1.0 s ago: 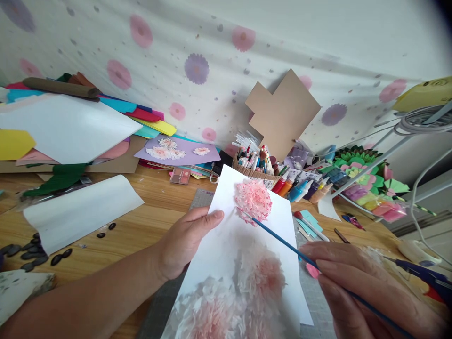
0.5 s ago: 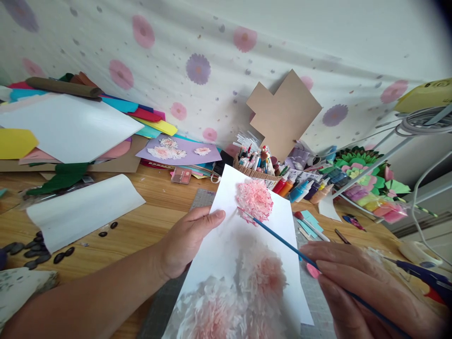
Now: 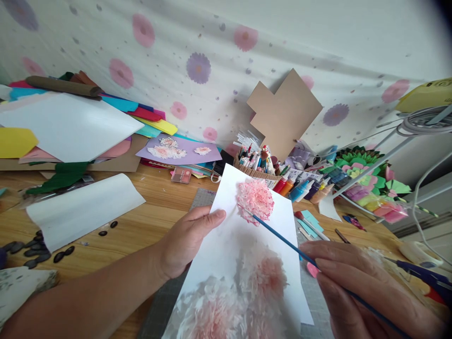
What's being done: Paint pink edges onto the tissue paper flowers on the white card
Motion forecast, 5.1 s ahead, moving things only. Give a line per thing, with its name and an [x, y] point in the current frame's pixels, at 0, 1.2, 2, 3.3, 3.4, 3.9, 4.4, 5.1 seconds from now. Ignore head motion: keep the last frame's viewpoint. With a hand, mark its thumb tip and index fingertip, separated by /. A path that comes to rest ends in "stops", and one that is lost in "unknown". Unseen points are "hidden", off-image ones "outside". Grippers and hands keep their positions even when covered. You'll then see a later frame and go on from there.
white card with tissue paper flowers: [240, 254] [240, 254] [241, 254] [241, 254] [241, 254] [241, 254] [251, 258] outside
thin blue paintbrush: [321, 267] [323, 271] [335, 270] [330, 267] [331, 266] [321, 265] [359, 242] [409, 213]
left hand: [235, 211]/[237, 220] [236, 212]/[237, 220] [234, 211]/[236, 218] [235, 212]/[237, 219] [235, 212]/[237, 219] [234, 212]/[237, 219] [228, 209]/[234, 211] unknown
right hand: [320, 282]/[311, 268] [327, 285]/[315, 273] [336, 281]/[322, 267] [327, 279]/[319, 263] [326, 280]/[317, 264] [321, 280]/[314, 266] unknown

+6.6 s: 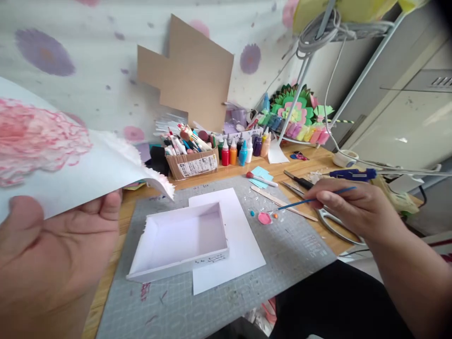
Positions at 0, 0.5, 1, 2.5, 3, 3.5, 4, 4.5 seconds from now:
white card with tissue paper flowers: hidden hidden [97, 186] [92, 193] [93, 192] [96, 189] [123, 207] [148, 228]
thin blue paintbrush: [316, 199] [305, 197] [267, 186] [210, 195] [214, 194] [236, 185] [205, 187] [225, 184]
right hand: [314, 192]/[307, 202] [303, 188]/[300, 197] [290, 206]/[288, 188] [224, 200]/[221, 190] [226, 201]/[227, 188] [248, 188]/[247, 181] [194, 216]/[185, 203] [209, 200]/[204, 184]

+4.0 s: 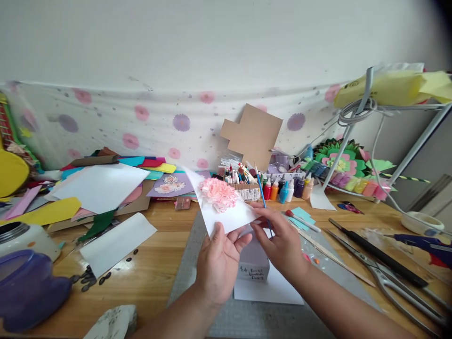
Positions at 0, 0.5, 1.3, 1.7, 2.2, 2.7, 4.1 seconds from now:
white card with tissue paper flowers: [222, 204] [231, 220] [245, 200] stops
thin blue paintbrush: [265, 205] [276, 208] [329, 223] [309, 213] [308, 213] [306, 213] [315, 208]
left hand: [221, 215]/[227, 204] [246, 226]/[243, 215] [263, 211]/[269, 223] [263, 210]/[274, 216] [263, 211]/[270, 223] [263, 211]/[269, 222] [266, 215]/[276, 221]
right hand: [254, 223]/[252, 212] [264, 216]/[261, 205] [364, 224]/[345, 223] [339, 212]/[328, 212] [338, 216]/[327, 214] [337, 216]/[324, 213] [343, 206]/[331, 207]

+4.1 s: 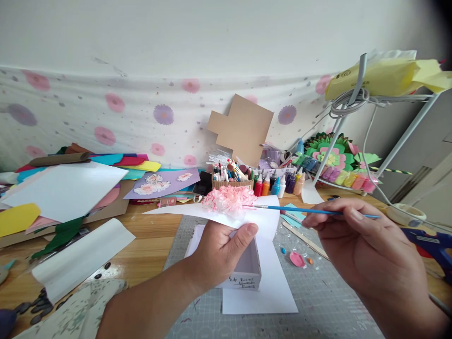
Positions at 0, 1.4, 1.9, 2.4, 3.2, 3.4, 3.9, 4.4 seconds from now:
thin blue paintbrush: [312, 211] [346, 236] [362, 240] [333, 231] [334, 223] [332, 224] [333, 222] [334, 225]
left hand: [255, 221]/[267, 227] [255, 221]/[263, 210] [258, 225]/[271, 222] [256, 225]/[265, 234] [256, 225]/[269, 224] [257, 226]/[270, 224] [256, 226]/[269, 221] [257, 225]/[270, 218]
right hand: [345, 209]/[330, 210] [351, 221]/[352, 232] [416, 237]/[394, 239] [373, 227]/[356, 228] [380, 224]/[362, 222] [381, 221]/[362, 222] [379, 220]/[362, 221] [379, 223]/[361, 225]

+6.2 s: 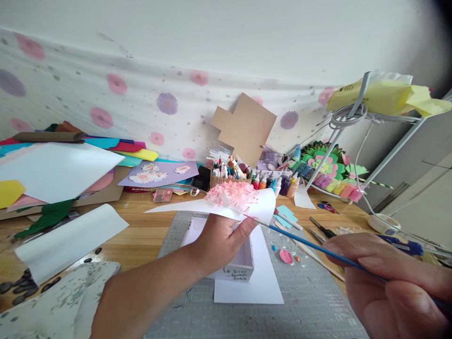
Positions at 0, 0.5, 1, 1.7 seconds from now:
thin blue paintbrush: hidden hidden [334, 254] [326, 247]
left hand: [259, 217]/[263, 225] [257, 217]/[267, 215] [258, 218]/[268, 203] [259, 218]/[269, 203]

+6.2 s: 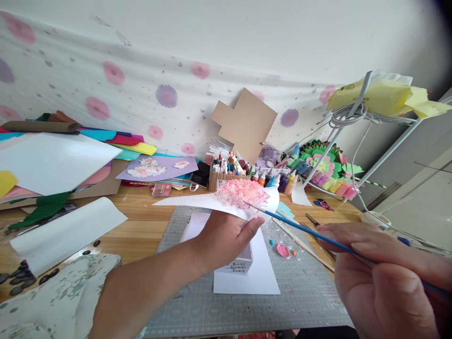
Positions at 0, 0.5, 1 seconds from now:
thin blue paintbrush: [343, 247] [349, 245] [324, 227]
left hand: [262, 217]/[266, 212] [261, 216]/[266, 212] [256, 212]/[266, 195]
right hand: [364, 275]/[357, 250] [378, 267]/[364, 248] [331, 217]/[330, 226]

